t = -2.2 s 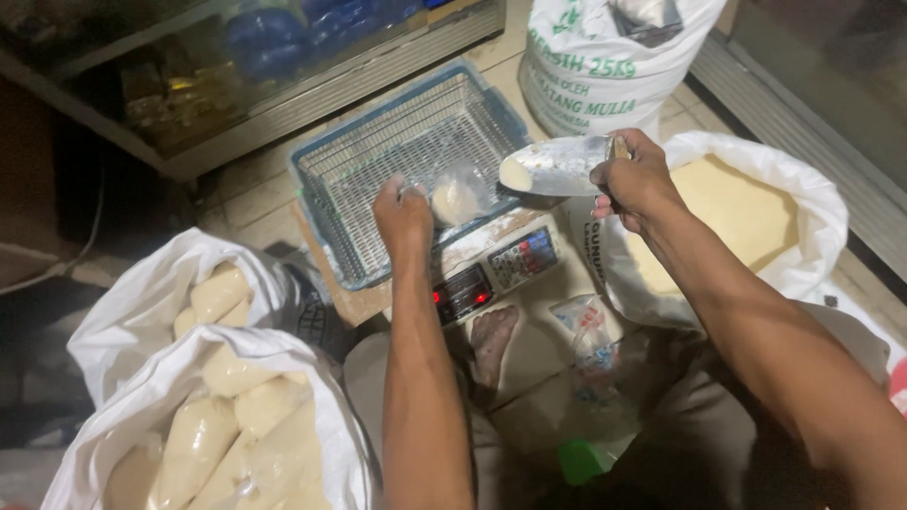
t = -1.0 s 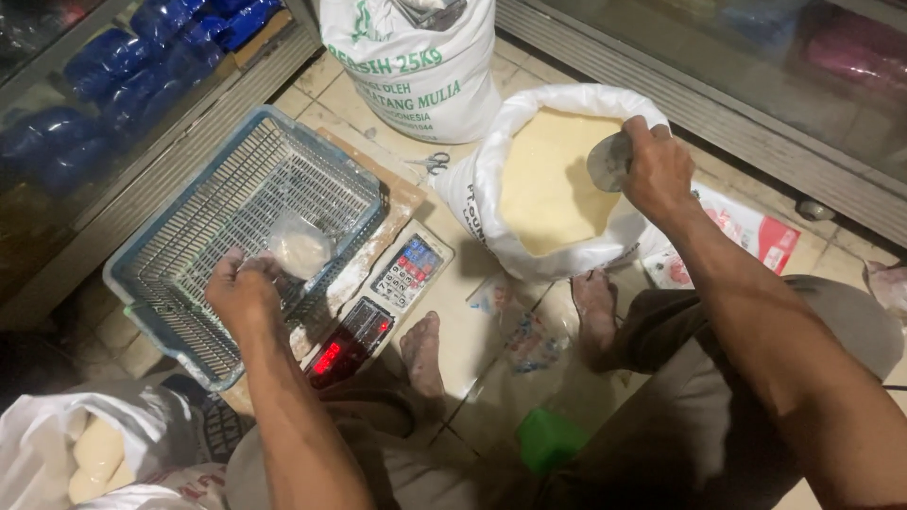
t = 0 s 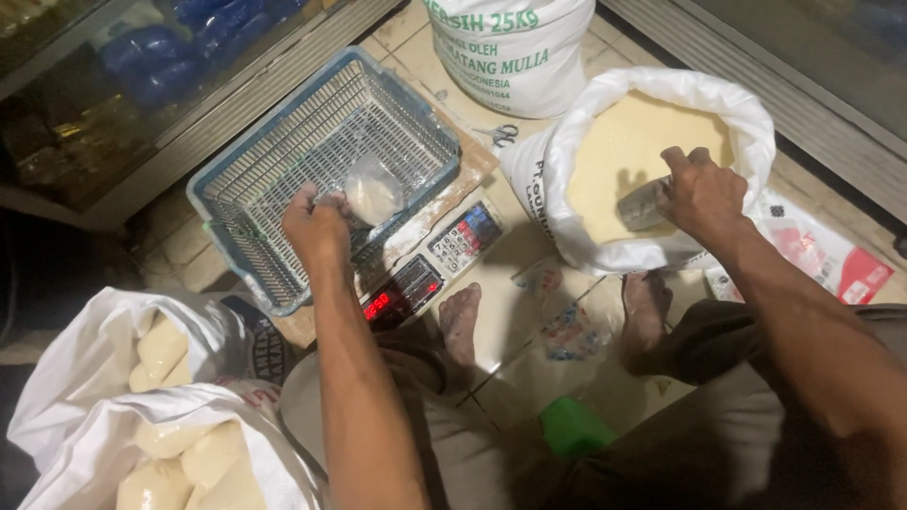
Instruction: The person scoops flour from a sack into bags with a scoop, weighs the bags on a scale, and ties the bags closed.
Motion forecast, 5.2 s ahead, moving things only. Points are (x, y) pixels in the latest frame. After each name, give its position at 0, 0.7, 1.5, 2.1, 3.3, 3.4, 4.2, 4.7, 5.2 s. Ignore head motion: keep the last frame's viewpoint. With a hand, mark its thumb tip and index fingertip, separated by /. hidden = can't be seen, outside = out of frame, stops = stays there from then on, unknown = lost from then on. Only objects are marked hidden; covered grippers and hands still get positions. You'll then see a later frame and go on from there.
small clear bag of flour: (368, 194) (365, 201) (380, 205) (354, 198) (360, 177) (362, 175) (347, 178) (365, 182) (379, 193)
left hand: (336, 199)/(313, 186) (329, 204)/(322, 190) (355, 186)/(366, 190) (307, 157)/(318, 163) (333, 147)/(341, 145) (333, 143)/(342, 142) (296, 151)/(307, 137) (381, 197)/(336, 167) (374, 189)/(370, 189)
right hand: (662, 192)/(668, 160) (506, 150)/(498, 140) (383, 193)/(381, 195) (335, 158)/(333, 148) (362, 132)/(344, 121) (357, 130)/(338, 119) (345, 138)/(345, 136) (373, 166)/(378, 171) (384, 198)/(388, 193)

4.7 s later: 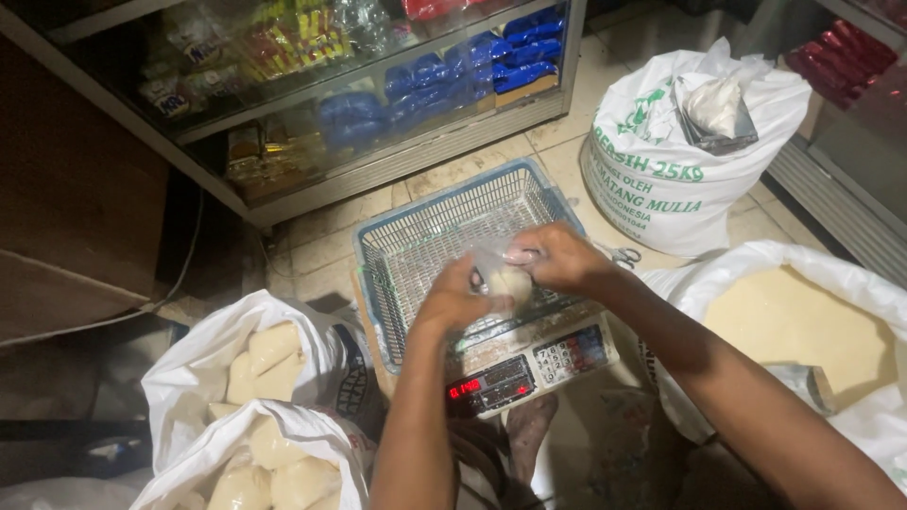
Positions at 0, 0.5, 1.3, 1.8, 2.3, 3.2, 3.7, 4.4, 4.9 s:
small clear bag of flour: (507, 282) (510, 289) (520, 272) (466, 253) (457, 271) (520, 280) (510, 278) (511, 288) (517, 290)
left hand: (525, 305)/(486, 259) (510, 287)/(504, 283) (515, 240)/(525, 254) (418, 216)/(441, 223) (439, 223)/(455, 231) (521, 286)/(522, 291) (509, 288)/(518, 296) (516, 295)/(512, 298) (519, 297)/(512, 301)
right hand: (518, 269)/(520, 274) (512, 294)/(515, 290) (510, 237)/(506, 229) (475, 267)/(479, 253) (500, 277)/(487, 217) (524, 269)/(514, 260) (522, 279)/(516, 280) (549, 276)/(553, 288) (552, 302)/(559, 312)

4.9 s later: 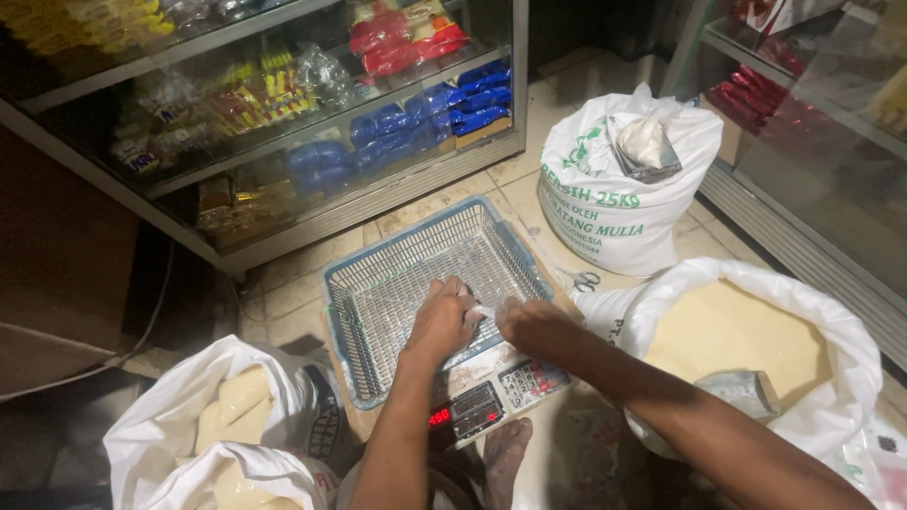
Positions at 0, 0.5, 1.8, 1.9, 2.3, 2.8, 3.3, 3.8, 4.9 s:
small clear bag of flour: (480, 312) (484, 262) (474, 294) (478, 298) (475, 289) (477, 283) (479, 301) (482, 292) (482, 312)
left hand: (481, 318)/(475, 323) (459, 268)/(465, 269) (461, 280)/(471, 276) (467, 285)/(473, 280) (470, 289)/(474, 280) (474, 286)/(473, 277) (478, 284)/(475, 267) (479, 287)/(480, 280) (485, 287)/(478, 275)
right hand: (515, 322)/(522, 331) (478, 303)/(475, 306) (470, 281)/(478, 281) (480, 282)/(486, 287) (478, 295)/(475, 268) (468, 275)/(479, 258) (474, 282)/(491, 267) (468, 283)/(489, 274) (477, 286)/(483, 288)

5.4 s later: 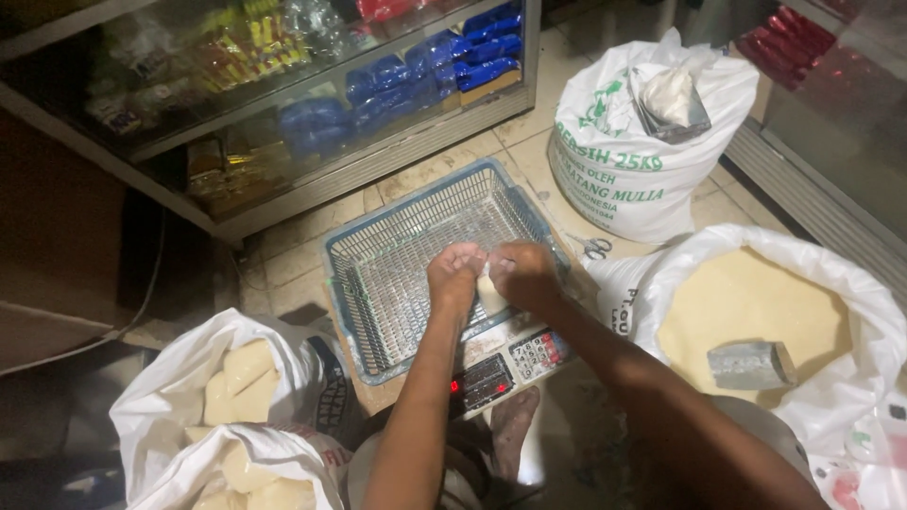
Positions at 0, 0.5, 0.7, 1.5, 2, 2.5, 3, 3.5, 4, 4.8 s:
small clear bag of flour: (490, 289) (491, 276) (489, 285) (486, 283) (486, 279) (500, 267) outside outside outside hidden
left hand: (483, 260)/(479, 249) (496, 258)/(503, 250) (501, 260)/(511, 255) (488, 265)/(493, 253) (498, 260)/(500, 259) (516, 283)/(496, 251) (274, 509)/(260, 432) outside outside (632, 366)/(629, 355)
right hand: (494, 263)/(498, 271) (485, 262)/(498, 264) (484, 254)/(494, 258) (485, 275)/(482, 267) (474, 283)/(482, 284) (494, 267)/(491, 260) (372, 489)/(335, 436) outside outside (629, 459)/(628, 434)

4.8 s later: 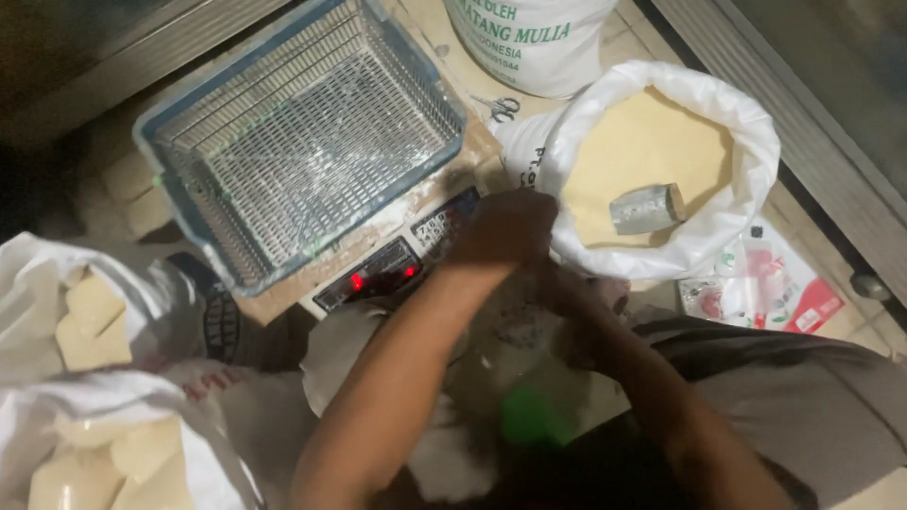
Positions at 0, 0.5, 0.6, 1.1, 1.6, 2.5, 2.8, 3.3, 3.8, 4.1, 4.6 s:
empty clear plastic bag: hidden hidden hidden (532, 288) (588, 192) (692, 124) (711, 95) (649, 95) (673, 138) (675, 135) (667, 115)
left hand: (548, 234)/(546, 222) (552, 216)/(557, 208) (554, 215)/(561, 210) (511, 222)/(505, 217) (575, 228)/(547, 171) (608, 134)/(617, 124) (606, 110)/(615, 102) (553, 30)/(554, 50) (665, 96)/(662, 71) (674, 93)/(677, 49) (667, 26)/(655, 47)
right hand: (549, 319)/(548, 297) (503, 322)/(499, 302) (529, 310)/(530, 295) (549, 316)/(553, 301) (599, 224)/(593, 216) (792, 61)/(794, 34) (835, 48)/(831, 38) (795, 65)/(786, 59) (718, 68)/(707, 73) (701, 71)/(692, 87) (692, 90)/(699, 91)

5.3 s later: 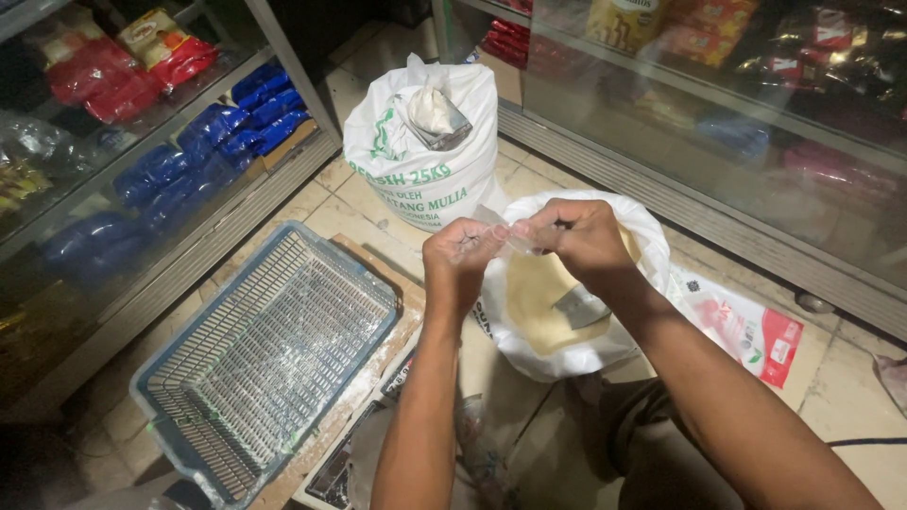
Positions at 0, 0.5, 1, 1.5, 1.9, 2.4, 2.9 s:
empty clear plastic bag: (503, 248) (512, 251) (506, 258) (508, 231) (522, 228) (509, 247) (515, 241)
left hand: (510, 220)/(502, 231) (521, 225)/(508, 238) (493, 219)/(492, 223) (482, 222)/(482, 222) (508, 225)/(510, 234) (498, 219)/(505, 220) (501, 214)/(510, 233)
right hand: (514, 232)/(519, 233) (527, 222)/(526, 220) (518, 231)/(526, 236) (539, 204)/(538, 210) (533, 212)/(533, 195) (509, 237)/(505, 238) (532, 232)/(540, 233)

